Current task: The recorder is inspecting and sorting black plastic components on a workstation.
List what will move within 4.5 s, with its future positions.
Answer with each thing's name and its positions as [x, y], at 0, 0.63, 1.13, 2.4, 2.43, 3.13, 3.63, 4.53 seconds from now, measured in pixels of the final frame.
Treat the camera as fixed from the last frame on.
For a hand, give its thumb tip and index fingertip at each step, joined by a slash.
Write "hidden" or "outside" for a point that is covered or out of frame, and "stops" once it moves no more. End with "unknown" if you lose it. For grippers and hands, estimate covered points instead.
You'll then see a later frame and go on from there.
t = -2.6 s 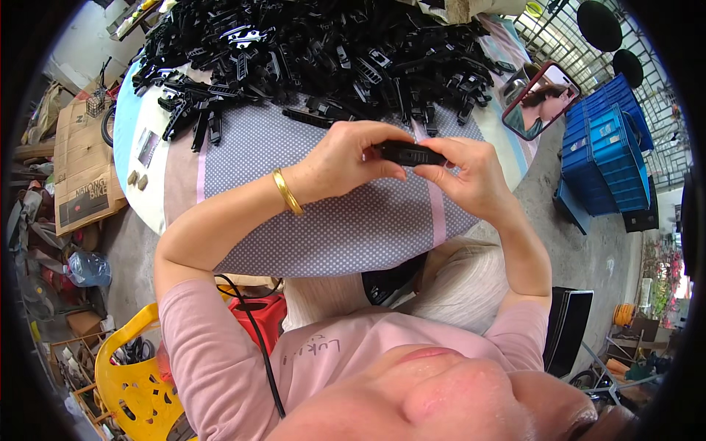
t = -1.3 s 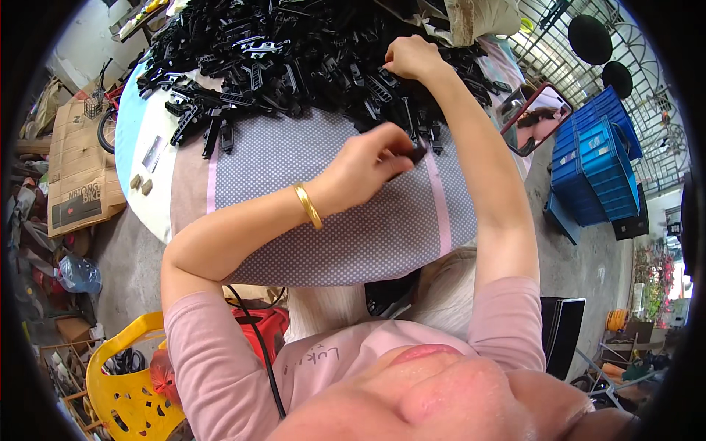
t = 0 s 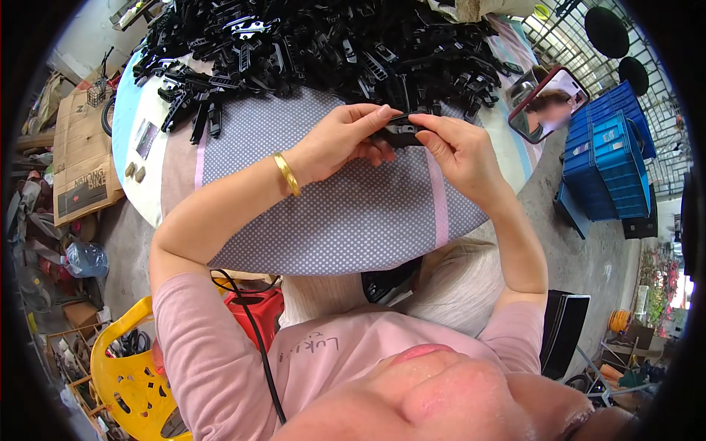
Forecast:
black plastic clip base: [399, 135] [409, 159] [411, 173] hidden hidden hidden hidden hidden
black plastic clip base: hidden [375, 128] [375, 128] [393, 141] [392, 144] [408, 149] [380, 136] [375, 131]
black plastic clip cover: hidden hidden hidden hidden hidden hidden [413, 109] [401, 140]
left hand: [388, 116]/[399, 116] [397, 173]/[415, 136] [395, 194]/[407, 163] [372, 145]/[388, 132] [373, 146]/[389, 134] [393, 166]/[418, 134] [388, 151]/[383, 105] [390, 154]/[380, 118]
right hand: [418, 135]/[413, 115] [418, 181]/[419, 136] [423, 190]/[423, 164] [455, 268]/[449, 247] [455, 266]/[447, 245] [397, 35]/[402, 32] [411, 119]/[409, 89] [400, 153]/[401, 121]

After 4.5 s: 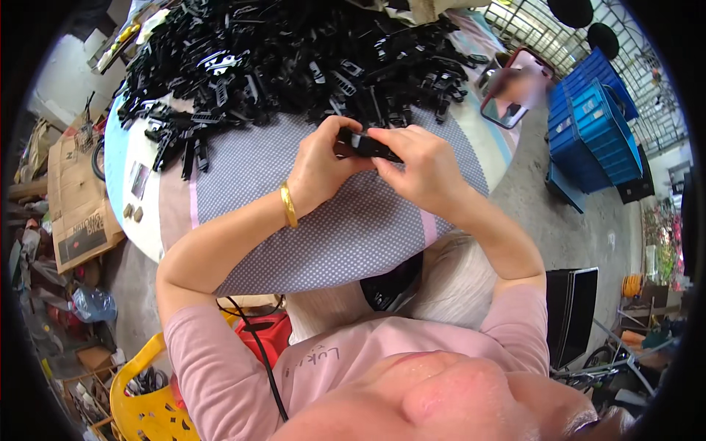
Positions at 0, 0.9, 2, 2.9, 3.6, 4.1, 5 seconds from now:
black plastic clip base: [351, 143] [353, 140] [405, 200] hidden hidden hidden hidden
black plastic clip cover: [376, 148] [360, 141] [413, 200] hidden hidden hidden hidden
black plastic clip base: hidden hidden hidden [385, 150] [369, 135] [357, 126] [391, 150]
black plastic clip cover: hidden hidden hidden [359, 37] [388, 101] [372, 129] [395, 151]
left hand: [370, 163]/[355, 130] [363, 149]/[358, 126] [391, 220]/[394, 191] [384, 162]/[384, 136] [363, 137]/[360, 120] [361, 136]/[354, 111] [379, 163]/[380, 123]
right hand: [378, 160]/[373, 130] [376, 162]/[367, 133] [423, 216]/[414, 191] [354, 48]/[356, 28] [379, 114]/[377, 89] [370, 143]/[364, 112] [405, 171]/[404, 145]

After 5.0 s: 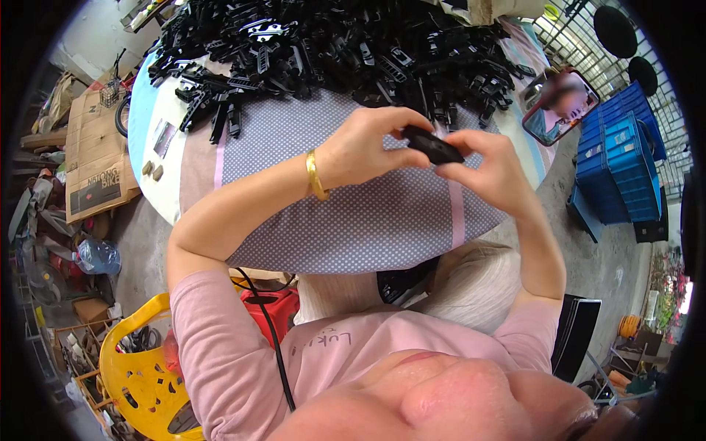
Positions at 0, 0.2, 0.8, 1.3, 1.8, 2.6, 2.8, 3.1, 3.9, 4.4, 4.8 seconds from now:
black plastic clip base: [431, 146] [470, 260] hidden hidden hidden hidden hidden hidden hidden hidden hidden
black plastic clip cover: [435, 147] [470, 260] hidden hidden hidden hidden hidden hidden hidden hidden hidden
black plastic clip cover: hidden hidden hidden [387, 44] [436, 133] [462, 98] [450, 101] [423, 118] [430, 113] [447, 138] [465, 189]
black plastic clip base: hidden hidden hidden hidden hidden [421, 89] [418, 82] [443, 91] [430, 113] [447, 138] [463, 189]
left hand: [418, 157]/[424, 116] [340, 42]/[336, 29] [277, 76]/[250, 63] [339, 67]/[306, 45] [377, 68]/[370, 47] [426, 101]/[429, 81] [425, 93]/[430, 71] [420, 86]/[435, 89] [433, 127]/[432, 108] [432, 146]/[444, 120] [447, 214]/[466, 174]
right hand: [442, 169]/[444, 143] [484, 263]/[470, 239] [400, 98]/[400, 73] [384, 57]/[386, 31] [440, 133]/[427, 107] [467, 111]/[463, 94] [456, 109]/[446, 100] [437, 123]/[425, 110] [447, 133]/[452, 95] [449, 149]/[456, 124] [477, 214]/[480, 183]

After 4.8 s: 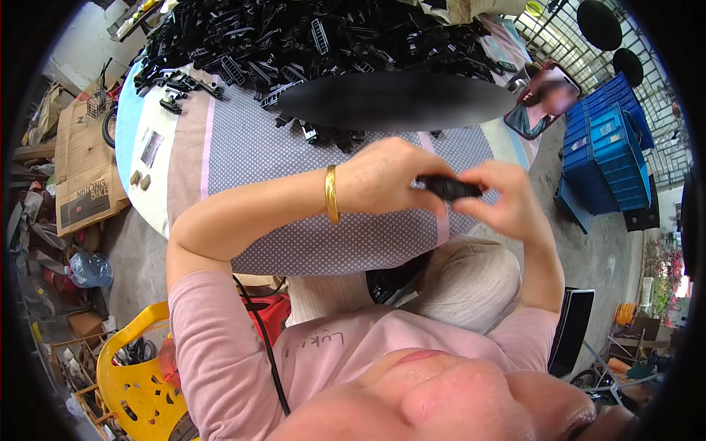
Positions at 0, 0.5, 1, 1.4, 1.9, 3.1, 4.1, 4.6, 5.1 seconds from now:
black plastic clip base: hidden hidden hidden hidden [407, 105] [422, 116] hidden hidden hidden
black plastic clip cover: hidden hidden hidden [426, 68] [447, 119] [430, 122] hidden hidden hidden
left hand: [431, 213]/[450, 173] [336, 126]/[364, 111] [355, 124]/[372, 112] [368, 110]/[377, 99] [398, 91]/[406, 79] [408, 129]/[418, 104] [373, 133]/[387, 125] [398, 157]/[408, 135] [404, 164]/[416, 138]
right hand: [462, 211]/[464, 181] [459, 182]/[450, 162] [421, 11]/[421, 2] [423, 61]/[424, 51] [459, 124]/[452, 114] [420, 148]/[426, 109] [474, 212]/[467, 200] [464, 37]/[465, 35] [480, 51]/[484, 51]

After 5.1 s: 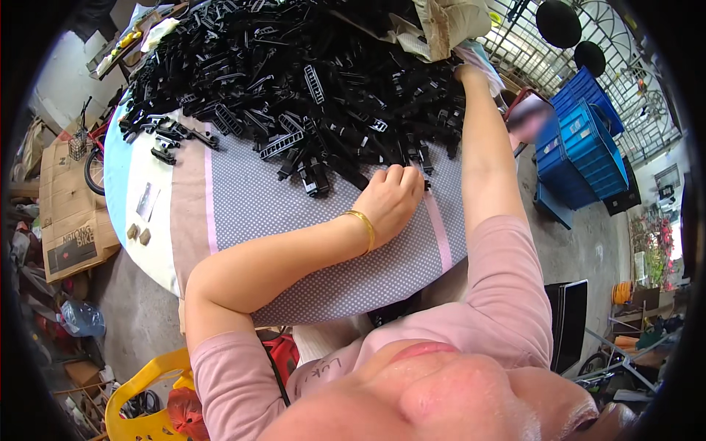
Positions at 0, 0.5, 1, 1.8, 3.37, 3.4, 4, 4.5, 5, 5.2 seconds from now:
black plastic clip base: [422, 184] [403, 158] [396, 161] [399, 139] [465, 280] [465, 280] hidden hidden hidden hidden
black plastic clip cover: hidden [433, 81] [420, 158] [401, 139] [465, 280] [465, 280] hidden hidden hidden hidden
left hand: [399, 200]/[407, 175] [400, 173]/[399, 151] [402, 159]/[398, 134] [409, 154]/[401, 131] [431, 256]/[441, 219] [427, 262]/[442, 223] [438, 272]/[452, 232] [434, 264]/[451, 227] [439, 263]/[455, 228] [443, 263]/[459, 230]
right hand: [450, 77]/[453, 76] [437, 78]/[437, 72] [424, 172]/[420, 139] [421, 164]/[414, 139] [479, 285]/[463, 265] [479, 286]/[463, 266] [361, 20]/outside outside [352, 11]/outside [347, 24]/[354, 15]

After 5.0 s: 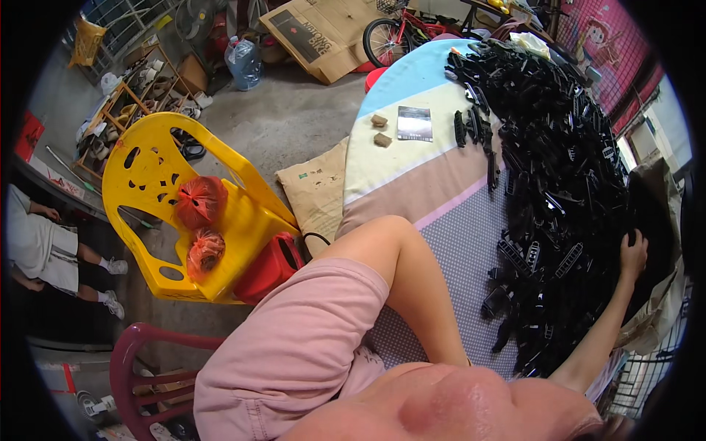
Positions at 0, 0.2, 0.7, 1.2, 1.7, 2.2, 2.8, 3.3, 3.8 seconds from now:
left hand: [437, 418]/[471, 420] [441, 423]/[472, 425] [445, 413]/[475, 414] [440, 418]/[469, 419] [436, 429]/[465, 428] [430, 417]/[462, 421] [436, 407]/[467, 414] [482, 373]/[500, 372] [525, 319]/[538, 322]
right hand: [625, 234]/[636, 228] [615, 239]/[623, 238] [637, 237]/[651, 243] [609, 241]/[613, 252] [623, 233]/[628, 232] [587, 250]/[595, 247] [556, 341]/[563, 338] [558, 352]/[570, 343] [569, 311]/[578, 310]

